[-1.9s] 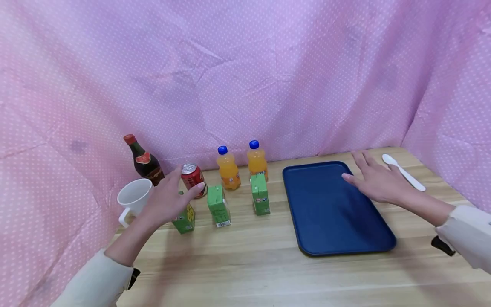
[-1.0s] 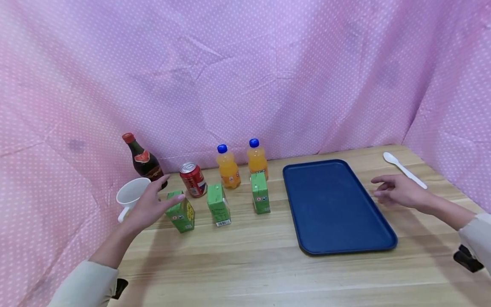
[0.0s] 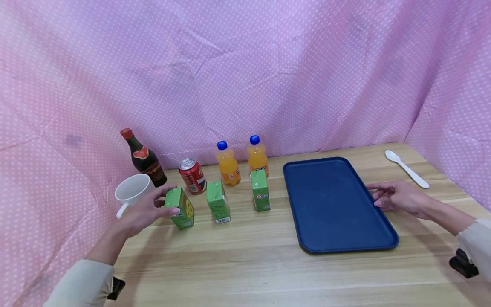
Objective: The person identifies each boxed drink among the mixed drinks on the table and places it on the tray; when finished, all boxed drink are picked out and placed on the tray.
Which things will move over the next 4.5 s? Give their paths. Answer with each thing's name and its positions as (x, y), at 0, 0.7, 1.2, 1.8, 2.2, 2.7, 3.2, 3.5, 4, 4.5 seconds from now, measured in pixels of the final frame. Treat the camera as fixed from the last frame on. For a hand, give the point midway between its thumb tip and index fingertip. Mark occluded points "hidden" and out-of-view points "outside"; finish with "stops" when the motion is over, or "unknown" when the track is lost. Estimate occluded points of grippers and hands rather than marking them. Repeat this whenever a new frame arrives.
green drink carton: (180, 208) (180, 206) (177, 185) (196, 157) (238, 148) (274, 145) (298, 152) (303, 158) (303, 169) (302, 169)
left hand: (174, 201) (173, 198) (171, 177) (191, 144) (235, 135) (276, 135) (299, 140) (304, 147) (304, 159) (304, 156)

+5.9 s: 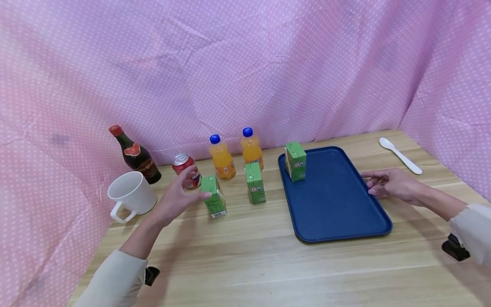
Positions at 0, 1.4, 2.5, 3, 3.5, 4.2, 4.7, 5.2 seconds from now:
green drink carton: (213, 197) (212, 197) (287, 207) (328, 185) (342, 170) (337, 163) stops
left hand: (199, 179) (202, 192) (280, 199) (321, 176) (341, 162) (339, 158) (339, 157) (340, 165)

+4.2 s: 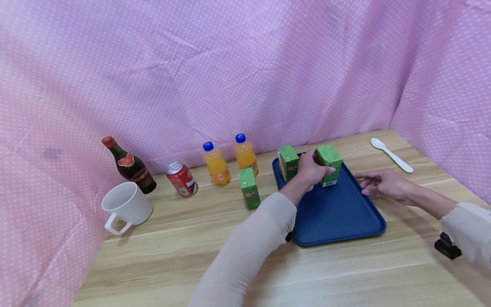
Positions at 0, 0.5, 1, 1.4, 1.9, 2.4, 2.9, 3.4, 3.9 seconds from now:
green drink carton: (249, 188) (249, 188) (249, 188) (249, 188) (249, 188) (248, 188) (249, 187) (258, 190) (278, 190)
left hand: (330, 159) (330, 158) (331, 166) (312, 188) (255, 178) (248, 177) (249, 179) (258, 180) (279, 180)

